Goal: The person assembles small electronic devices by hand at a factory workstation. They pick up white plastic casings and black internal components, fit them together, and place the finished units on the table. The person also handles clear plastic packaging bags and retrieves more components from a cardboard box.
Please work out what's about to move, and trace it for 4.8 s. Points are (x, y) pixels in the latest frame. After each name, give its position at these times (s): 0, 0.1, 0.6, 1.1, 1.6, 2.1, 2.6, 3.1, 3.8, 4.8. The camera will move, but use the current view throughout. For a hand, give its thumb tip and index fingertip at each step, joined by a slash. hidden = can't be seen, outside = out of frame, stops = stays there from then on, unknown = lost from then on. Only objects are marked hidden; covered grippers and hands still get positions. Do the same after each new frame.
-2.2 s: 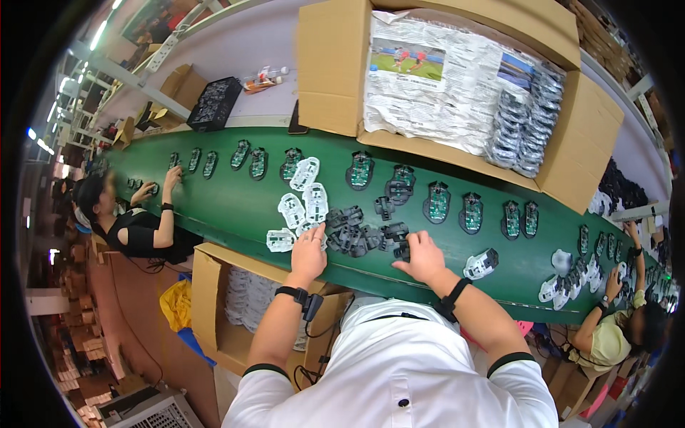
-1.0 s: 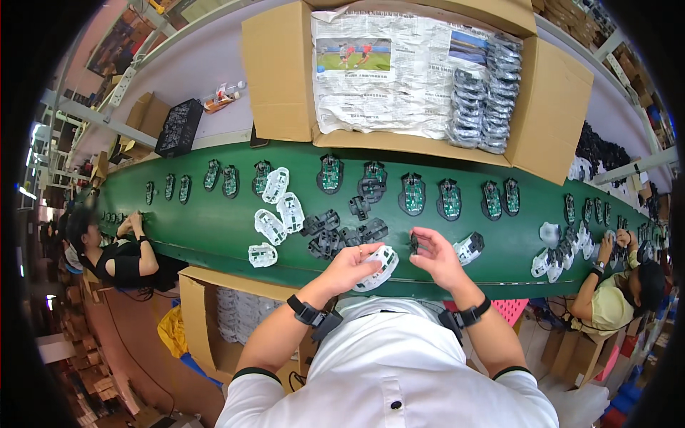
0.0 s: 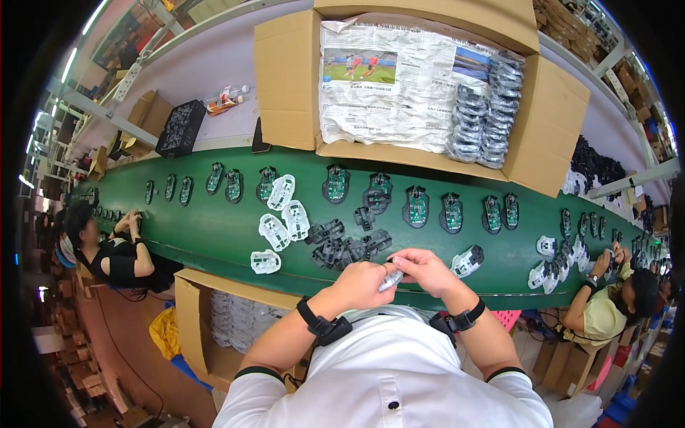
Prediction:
white mouse casing: (390, 280) (391, 281) (381, 276) (385, 276) (411, 261) (426, 261) (446, 261) (473, 261) stops
white mouse casing: (295, 220) (295, 220) (295, 220) (295, 220) (295, 220) (295, 220) (307, 207) (376, 277) (403, 274) (385, 279)
black plastic insert: (392, 261) (405, 255) (400, 264) (402, 266) (425, 264) (432, 249) (453, 250) (480, 251) stops
black plastic insert: (376, 199) (376, 199) (376, 199) (376, 199) (376, 199) (376, 199) (387, 190) (417, 242) (413, 269) (395, 264)
left hand: (391, 289)/(396, 267) (394, 285)/(398, 265) (392, 254)/(390, 239) (389, 265)/(387, 243) (395, 259)/(393, 247) (383, 238)/(375, 228) (307, 234)/(310, 220) (365, 279)/(372, 272) (397, 287)/(387, 248) (394, 245)/(388, 256)
right hand: (397, 257)/(392, 255) (408, 248)/(401, 245) (402, 269)/(407, 247) (390, 281)/(393, 245) (396, 274)/(401, 255) (439, 255)/(441, 251) (389, 212)/(385, 191) (408, 264)/(421, 240) (395, 286)/(401, 253) (411, 258)/(408, 259)

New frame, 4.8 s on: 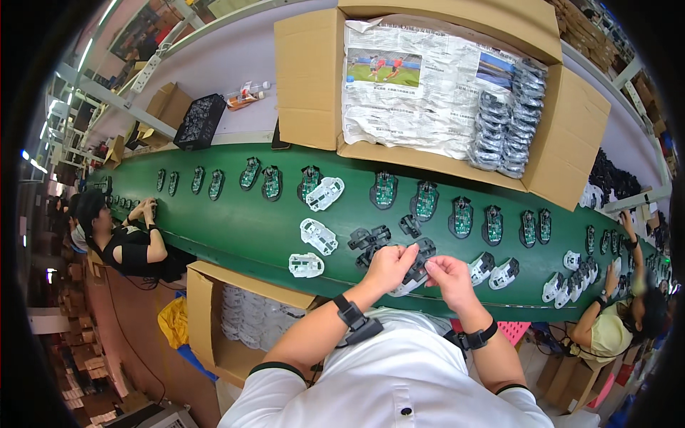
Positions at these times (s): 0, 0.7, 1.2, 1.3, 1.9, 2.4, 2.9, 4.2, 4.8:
white mouse casing: (410, 281) (485, 262) stops
white mouse casing: (318, 235) (331, 215) (405, 262) (411, 270) (415, 279) (438, 268) (451, 273) (465, 268) (465, 268)
white mouse casing: (324, 194) (324, 194) (324, 194) (324, 194) (324, 194) (324, 194) (324, 194) (390, 248) (389, 269)
black plastic insert: (420, 267) (481, 248) stops
black plastic insert: hidden (423, 249) (411, 259) (415, 268) (419, 268) (449, 254) (454, 256) (465, 258) (465, 258)
black plastic insert: (411, 226) (411, 226) (411, 226) (411, 226) (411, 226) (411, 226) (411, 226) (413, 246) (404, 258)
pile of black plastic inserts: (371, 245) (371, 245) (371, 245) (371, 245) (371, 245) (390, 242) (343, 237) (325, 243) (325, 243)
left hand: (414, 248)/(407, 259) (334, 224)/(327, 211) (419, 282)/(401, 235) (424, 289)/(407, 238) (410, 257)/(411, 262) (414, 262)/(421, 236) (349, 261)/(355, 237) (386, 269)/(396, 249) (384, 251)/(386, 236)
right hand: (430, 262)/(426, 264) (419, 258)/(431, 237) (412, 290)/(415, 253) (412, 289)/(416, 252) (420, 276)/(418, 264) (459, 254)/(450, 257) (453, 254)/(457, 246) (423, 264)/(411, 240) (397, 278)/(405, 241)

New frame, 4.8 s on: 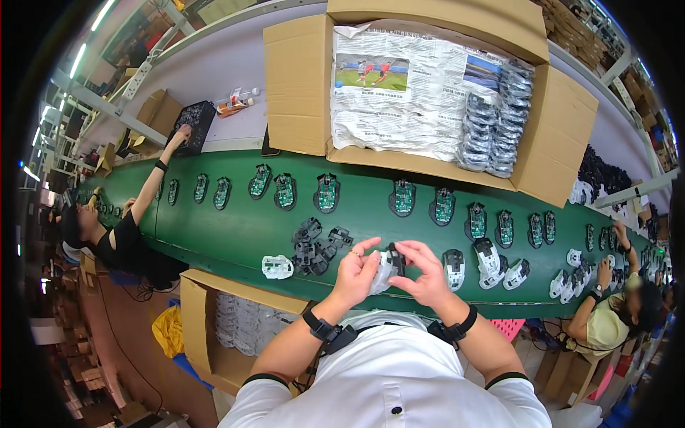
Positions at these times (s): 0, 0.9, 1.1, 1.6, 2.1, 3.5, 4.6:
white mouse casing: (381, 271) (391, 254) (389, 274) (422, 259) (448, 246) stops
white mouse casing: (277, 266) (277, 266) (277, 266) (293, 262) (277, 254) (377, 270) (407, 251)
black plastic insert: (396, 260) (405, 252) (399, 260) (451, 234) (451, 234) (451, 234) hidden
black plastic insert: (340, 238) (340, 238) (340, 238) (340, 238) (377, 243) (400, 270) (408, 240)
left hand: (376, 255)/(377, 240) (394, 249)/(390, 242) (385, 236)/(383, 251) (298, 267)/(291, 245) (290, 256)/(275, 244) (386, 275)/(382, 258) (355, 314)/(353, 309)
right hand: (390, 281)/(396, 244) (392, 272)/(394, 250) (399, 261)/(395, 260) (408, 248)/(401, 227) (397, 240)/(399, 243) (385, 280)/(386, 261) (419, 225)/(417, 221)

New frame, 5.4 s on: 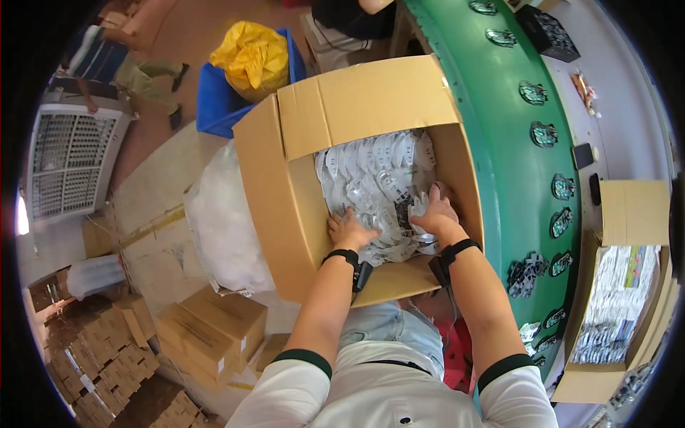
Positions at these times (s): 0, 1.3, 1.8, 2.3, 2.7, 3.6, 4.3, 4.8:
stack of white mouse casings: (392, 225) (395, 224) (400, 224) (389, 226) (387, 224) (517, 178) (509, 122) (509, 122)
left hand: (379, 233)/(346, 206) (381, 233)/(352, 218) (384, 229)/(361, 210) (376, 228)/(344, 217) (371, 228)/(347, 217) (512, 157)/(500, 115) (445, 148)/(442, 144) (399, 255)/(398, 225)
right hand: (410, 224)/(434, 188) (420, 228)/(423, 187) (421, 228)/(425, 202) (411, 205)/(424, 198) (408, 196)/(413, 201) (551, 198)/(524, 184) (525, 192)/(524, 186) (431, 212)/(431, 186)

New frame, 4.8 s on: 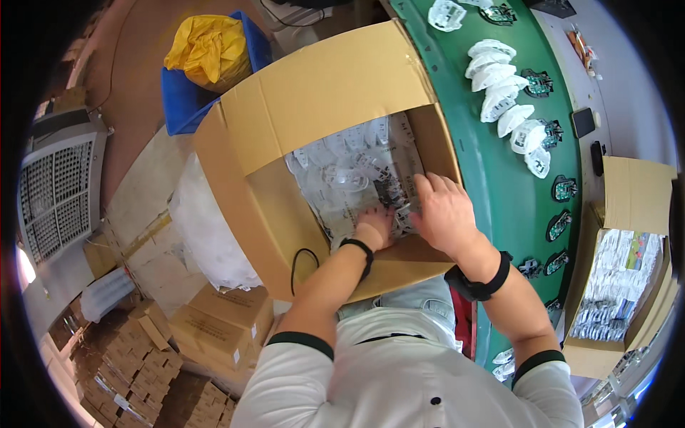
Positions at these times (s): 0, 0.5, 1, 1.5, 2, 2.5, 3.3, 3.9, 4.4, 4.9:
pile of black plastic inserts: (529, 269) (529, 269) (529, 269) (529, 269) (529, 269) (529, 269) (529, 269) (529, 269) (532, 311) (557, 307)
bunch of white mouse casings: hidden (361, 206) (365, 178) (352, 183) (430, 189) (484, 164) (469, 116) stops
left hand: (392, 239)/(389, 208) (365, 204)/(354, 203) (361, 174)/(334, 171) (333, 176)/(343, 175) (419, 234)/(418, 160) (491, 139)/(465, 104) (460, 97)/(438, 54) (342, 246)/(345, 229) (442, 187)/(457, 172) (514, 217)/(534, 200)
right hand: (418, 209)/(416, 182) (411, 236)/(414, 205) (383, 182)/(391, 177) (357, 179)/(369, 175) (443, 227)/(457, 190) (503, 188)/(533, 193) (497, 151)/(522, 141) (459, 328)/(463, 322) (478, 284)/(512, 274) (496, 268)/(513, 260)

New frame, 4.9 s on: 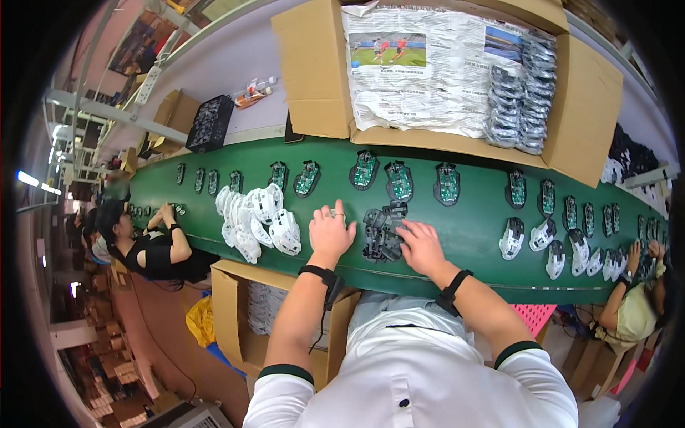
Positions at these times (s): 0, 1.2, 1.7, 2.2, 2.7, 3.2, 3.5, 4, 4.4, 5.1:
pile of black plastic inserts: (384, 232) (347, 249) stops
white mouse casing: hidden (351, 236) (366, 241) (393, 256) (398, 270) (390, 258) (384, 267) (379, 271) (460, 243) (484, 238)
black plastic insert: hidden (447, 240) (443, 237) (407, 253) (412, 264) (407, 260) (398, 272) (399, 277) (464, 230) (486, 224)
white mouse casing: hidden (309, 227) (309, 227) (309, 227) (309, 227) (309, 227) (309, 227) (309, 227) (324, 214) (357, 222)
left hand: (347, 224)/(335, 201) (356, 249)/(349, 216) (375, 260)/(355, 227) (399, 274)/(391, 236) (399, 287)/(400, 249) (393, 280)/(394, 246) (378, 264)/(378, 255) (390, 272)/(376, 260) (354, 228)/(335, 209) (362, 236)/(343, 218)
right hand: (399, 249)/(400, 227) (440, 253)/(443, 235) (437, 251)/(443, 228) (404, 273)/(412, 241) (400, 283)/(402, 258) (390, 279)/(400, 248) (392, 282)/(397, 252) (404, 282)/(400, 266) (471, 233)/(471, 228) (429, 227)/(428, 217)

